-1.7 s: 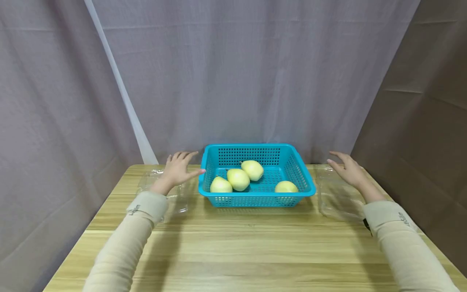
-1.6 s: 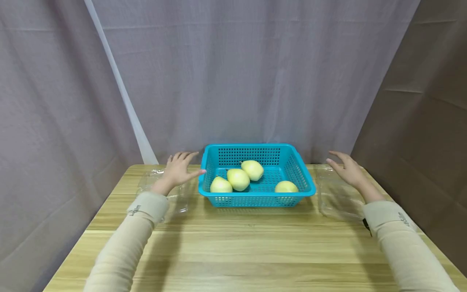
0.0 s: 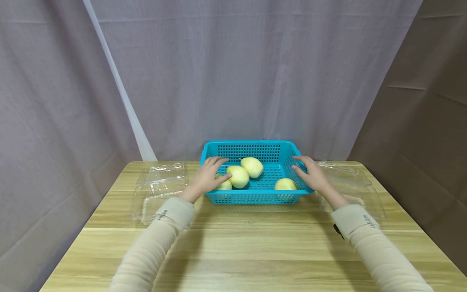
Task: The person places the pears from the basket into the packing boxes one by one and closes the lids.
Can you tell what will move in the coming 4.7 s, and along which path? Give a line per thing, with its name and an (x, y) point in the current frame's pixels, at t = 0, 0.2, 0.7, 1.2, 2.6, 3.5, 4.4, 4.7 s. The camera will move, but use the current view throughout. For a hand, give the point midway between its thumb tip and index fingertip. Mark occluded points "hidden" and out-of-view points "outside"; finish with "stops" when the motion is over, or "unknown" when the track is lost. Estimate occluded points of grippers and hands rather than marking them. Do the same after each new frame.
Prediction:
left hand: (238, 166) (238, 166) (239, 167) (240, 168) (238, 181) (239, 182) (242, 180) (242, 175)
right hand: (300, 161) (296, 162) (292, 166) (290, 169) stops

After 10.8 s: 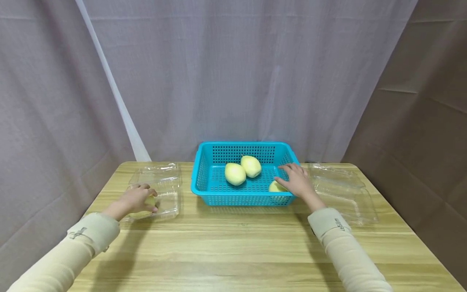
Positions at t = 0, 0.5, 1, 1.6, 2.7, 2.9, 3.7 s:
left hand: (166, 204) (167, 200) (172, 192) (185, 187) (219, 172) (224, 169) (244, 161)

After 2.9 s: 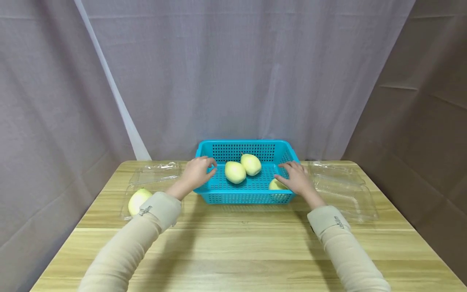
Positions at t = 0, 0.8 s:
left hand: (224, 168) (244, 160)

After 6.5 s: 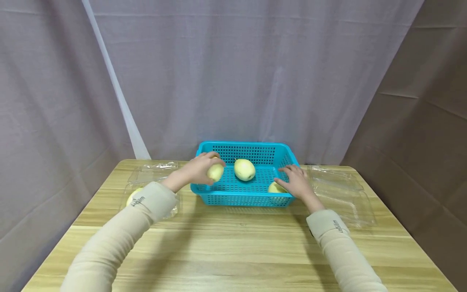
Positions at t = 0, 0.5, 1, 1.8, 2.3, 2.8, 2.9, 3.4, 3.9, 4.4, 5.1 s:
pale yellow pear: (214, 171) (206, 172) (195, 168) (176, 168) (169, 178) (165, 186) (164, 187) (165, 191) (165, 191) (167, 194) (166, 197)
left hand: (227, 173) (219, 174) (209, 170) (190, 170) (182, 178) (178, 186) (177, 188) (178, 191) (178, 191) (179, 195) (179, 196)

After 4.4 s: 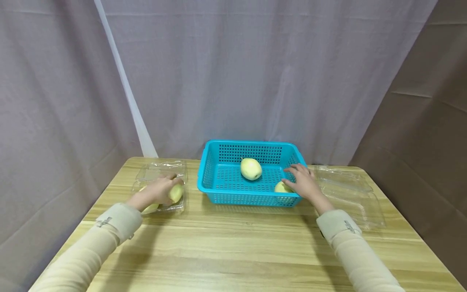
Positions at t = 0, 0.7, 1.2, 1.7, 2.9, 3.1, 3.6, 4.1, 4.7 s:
left hand: (186, 193) (186, 194) (189, 191) (186, 194) (184, 199) (187, 197) (189, 193) (182, 184) (162, 175)
right hand: (290, 174) (291, 174) (293, 173) (294, 172) (293, 172) (293, 172) (293, 171) (289, 171) (278, 171)

